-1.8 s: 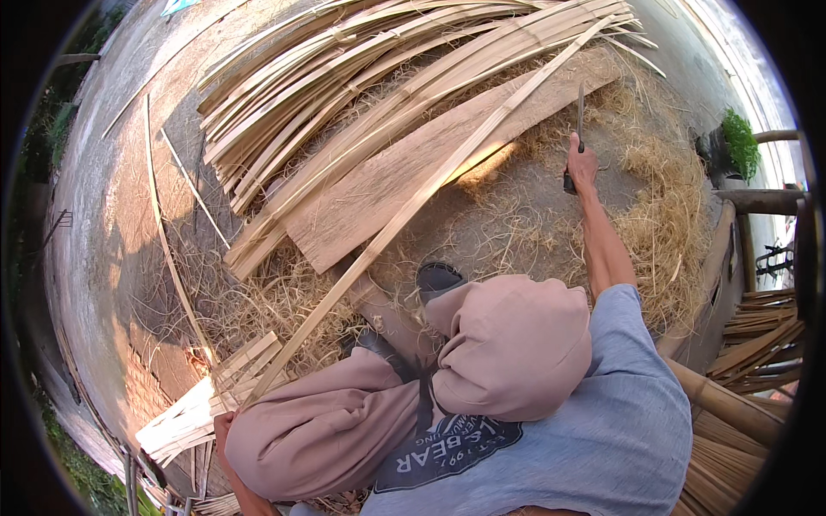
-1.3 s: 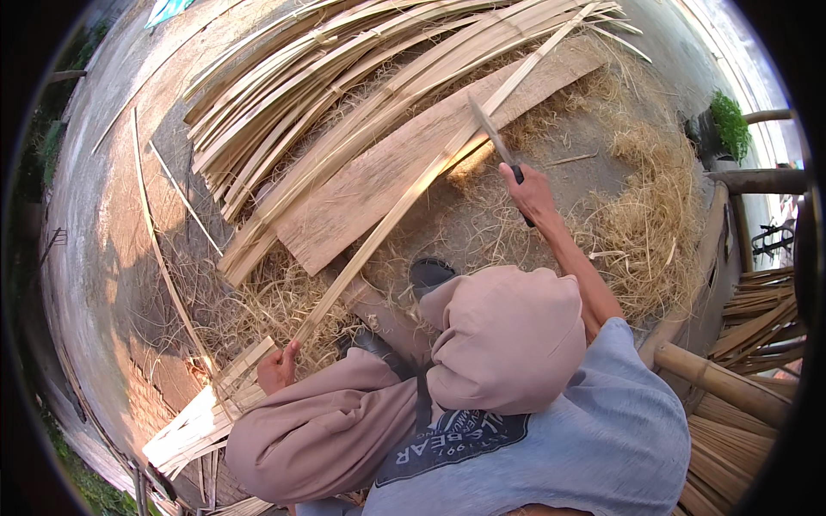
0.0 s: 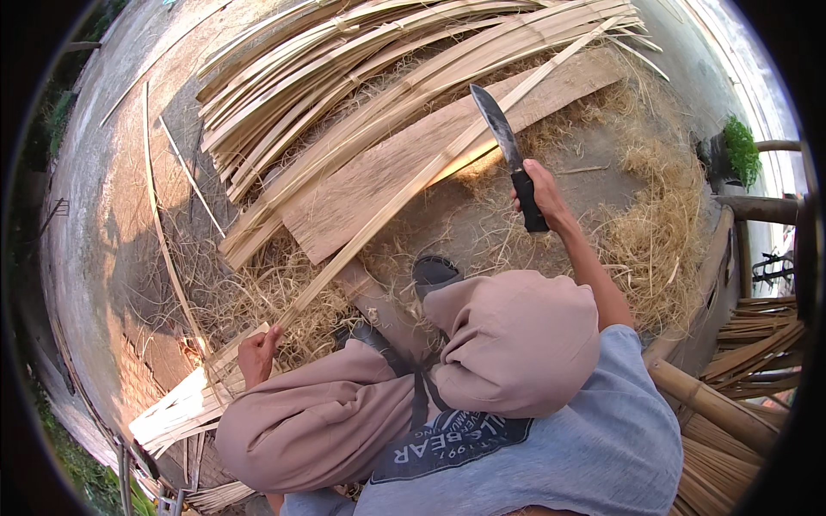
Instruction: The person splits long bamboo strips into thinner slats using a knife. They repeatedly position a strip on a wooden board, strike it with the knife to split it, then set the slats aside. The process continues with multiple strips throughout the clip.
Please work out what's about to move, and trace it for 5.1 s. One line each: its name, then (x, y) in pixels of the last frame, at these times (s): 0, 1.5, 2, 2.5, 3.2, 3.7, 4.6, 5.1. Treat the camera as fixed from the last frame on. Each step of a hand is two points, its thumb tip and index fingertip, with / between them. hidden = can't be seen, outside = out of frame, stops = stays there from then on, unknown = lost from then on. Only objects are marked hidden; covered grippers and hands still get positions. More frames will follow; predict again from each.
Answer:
black-handled knife: (510, 155) (441, 218) (466, 183) (524, 146) (397, 249) (423, 197) (440, 182) (459, 174)
long bamboo strip: (432, 170) (427, 177) (441, 163) (454, 161) (439, 163) (450, 157) (451, 145) (431, 170)
left hand: (274, 327)/(272, 352) (274, 328)/(269, 353) (305, 307)/(295, 333) (313, 305)/(304, 317) (318, 294)/(315, 292) (342, 268)/(338, 302) (330, 282)/(326, 316) (289, 339)/(290, 367)
right hand: (527, 158)/(516, 178) (459, 232)/(464, 249) (492, 215)/(503, 201) (512, 171)/(528, 175) (446, 252)/(458, 240) (444, 214)/(464, 221) (464, 196)/(485, 202) (491, 172)/(509, 182)

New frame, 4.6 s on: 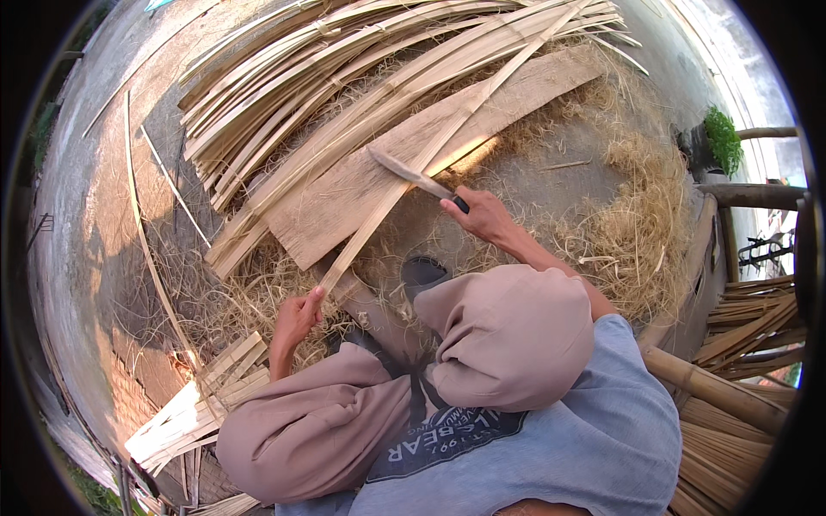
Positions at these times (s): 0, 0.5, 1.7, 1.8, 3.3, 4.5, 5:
black-handled knife: (426, 183) (444, 174) (541, 115) (557, 116) (517, 121) (557, 113) (488, 142)
long bamboo strip: (436, 146) (417, 171) (426, 174) (422, 172) (432, 164) (430, 163) (446, 167)
left hand: (320, 287)/(317, 323) (281, 347)/(283, 376) (266, 374)/(264, 394) (265, 379)/(264, 399) (255, 362)/(247, 363) (274, 352)/(276, 373) (296, 245)/(278, 218)
right hand: (450, 196)/(471, 201) (477, 171)/(494, 180) (536, 126)/(547, 145) (552, 113)/(559, 136) (520, 127)/(533, 145) (550, 115)/(554, 138) (495, 162)/(512, 174)

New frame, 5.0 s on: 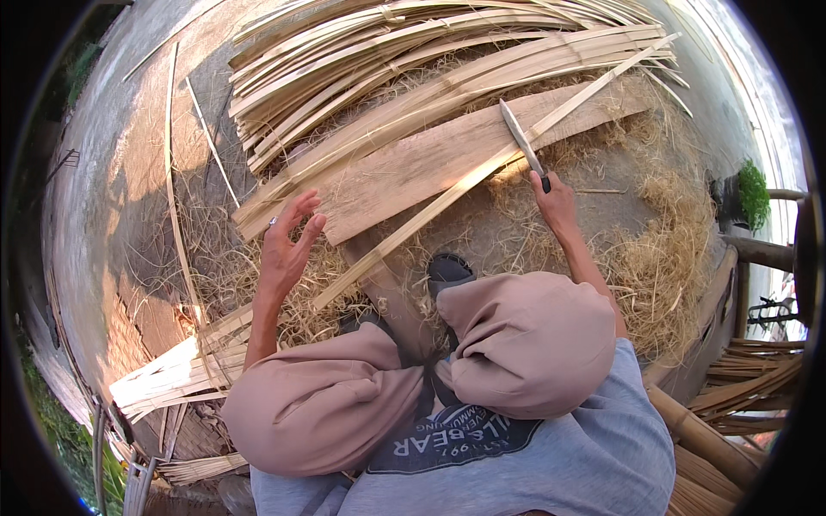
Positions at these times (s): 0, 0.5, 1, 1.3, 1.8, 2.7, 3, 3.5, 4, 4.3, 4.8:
black-handled knife: (528, 152) (497, 165) (565, 150) (511, 180) (413, 246) (517, 162) (513, 170) (466, 219) (428, 225) (433, 207) (389, 251)
long bamboo strip: (484, 170) (478, 169) (490, 152) (486, 161) (488, 156) (485, 159) (490, 156) (478, 154) (484, 149) (483, 138) (484, 139)
left hand: (327, 221)/(313, 192) (348, 278)/(336, 264) (359, 260)/(362, 252) (359, 262)/(358, 254) (359, 261)/(344, 273) (339, 281)/(335, 294) (351, 268)/(344, 286) (308, 190)/(295, 191) (493, 145)/(486, 137) (513, 126)/(504, 127) (513, 125)/(503, 128)
right hand: (532, 173)/(546, 187) (497, 184)/(509, 203) (560, 162)/(566, 184) (517, 202)/(528, 217) (439, 263)/(463, 259) (520, 181)/(530, 202) (519, 194)/(530, 207) (469, 239)/(476, 252) (447, 257)/(444, 260) (452, 229)/(449, 228) (430, 253)/(428, 243)

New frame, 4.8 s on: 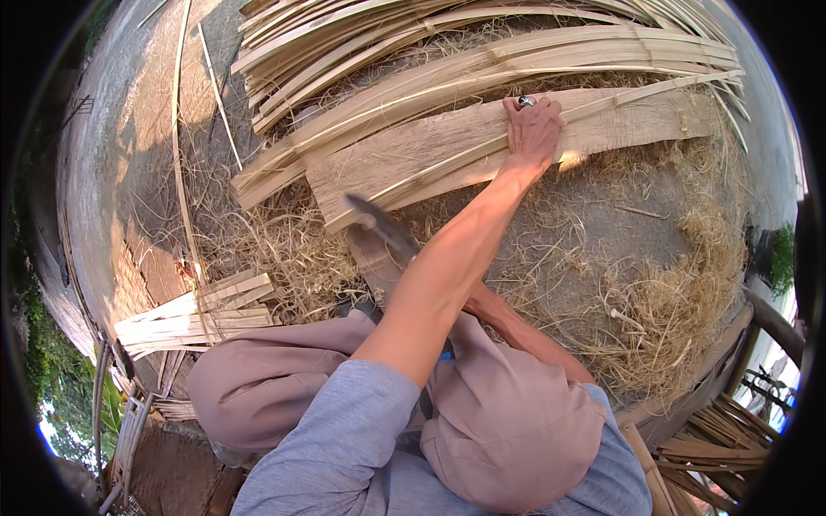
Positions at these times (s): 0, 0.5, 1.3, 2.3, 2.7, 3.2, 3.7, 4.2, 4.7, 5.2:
black-handled knife: (398, 241) (497, 185) (435, 225) (411, 224) (492, 181) (480, 188) (465, 190) (412, 224) (424, 217) (460, 197)
long bamboo strip: (529, 129) (533, 136) (525, 136) (522, 129) (540, 120) (546, 118) (541, 120) stops
left hand: (566, 122)/(554, 122) (562, 167)/(560, 106) (545, 145)/(559, 103) (560, 166)/(557, 104) (547, 166)/(556, 104) (574, 124)/(561, 108) (563, 112)/(560, 108) (568, 116)/(559, 113) (566, 117)/(554, 109) (571, 113)/(553, 106)
right hand: (442, 251)/(443, 238) (477, 231)/(476, 231) (444, 254)/(454, 254) (415, 271)/(421, 264) (463, 233)/(460, 237) (474, 244)/(473, 235) (452, 243)/(462, 228) (423, 264)/(429, 246) (411, 282)/(414, 263) (465, 250)/(461, 253)

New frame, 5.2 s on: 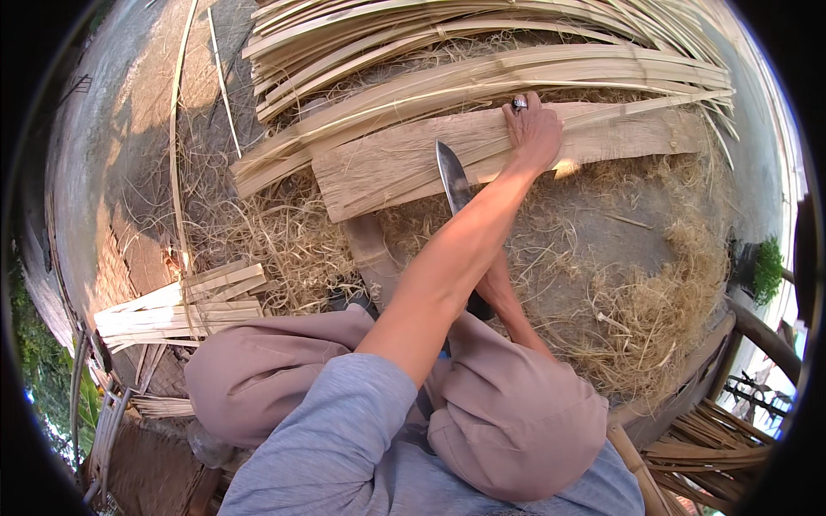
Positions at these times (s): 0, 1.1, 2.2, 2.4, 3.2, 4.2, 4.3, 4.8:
black-handled knife: (460, 197) (457, 212) (393, 246) (424, 211) (370, 289) (452, 219) (481, 199) (446, 218)
left hand: (569, 124)/(551, 117) (543, 158)/(558, 109) (541, 156)/(558, 111) (548, 161)/(556, 107) (534, 170)/(553, 112) (538, 153)/(554, 108) stops
right hand: (463, 248)/(458, 251) (445, 253)/(452, 236) (400, 270)/(418, 279) (421, 254)/(425, 254) (401, 275)/(410, 261) (458, 254)/(463, 238) (454, 236)/(452, 242) (447, 241)/(449, 252)

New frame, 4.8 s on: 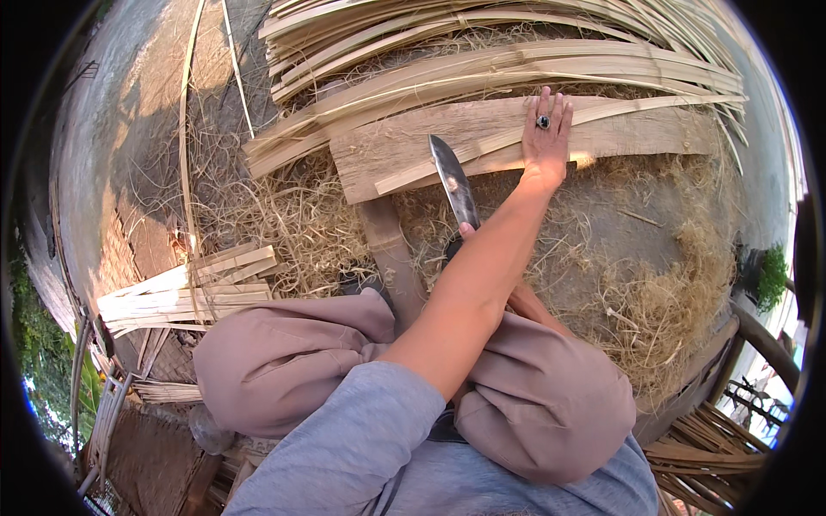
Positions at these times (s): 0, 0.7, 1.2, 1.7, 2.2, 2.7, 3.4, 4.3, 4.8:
black-handled knife: (462, 204) (494, 183) (406, 239) (478, 183) (412, 218) (465, 185) (410, 229) (380, 273) (469, 174)
left hand: (552, 149)/(566, 101) (544, 136)/(560, 95) (551, 149)/(560, 100) (566, 130)/(557, 123) (568, 124)/(555, 123) (574, 124)/(556, 119) (574, 125)/(554, 119) (569, 127)/(554, 119) (571, 114)/(568, 111)
right hand: (463, 227)/(464, 238) (467, 214)/(465, 232) (421, 258)/(426, 257) (471, 236)/(469, 228) (429, 253)/(436, 231) (436, 254)/(440, 240) (444, 247)/(448, 235) (420, 263)/(421, 251) (468, 227)/(466, 228)

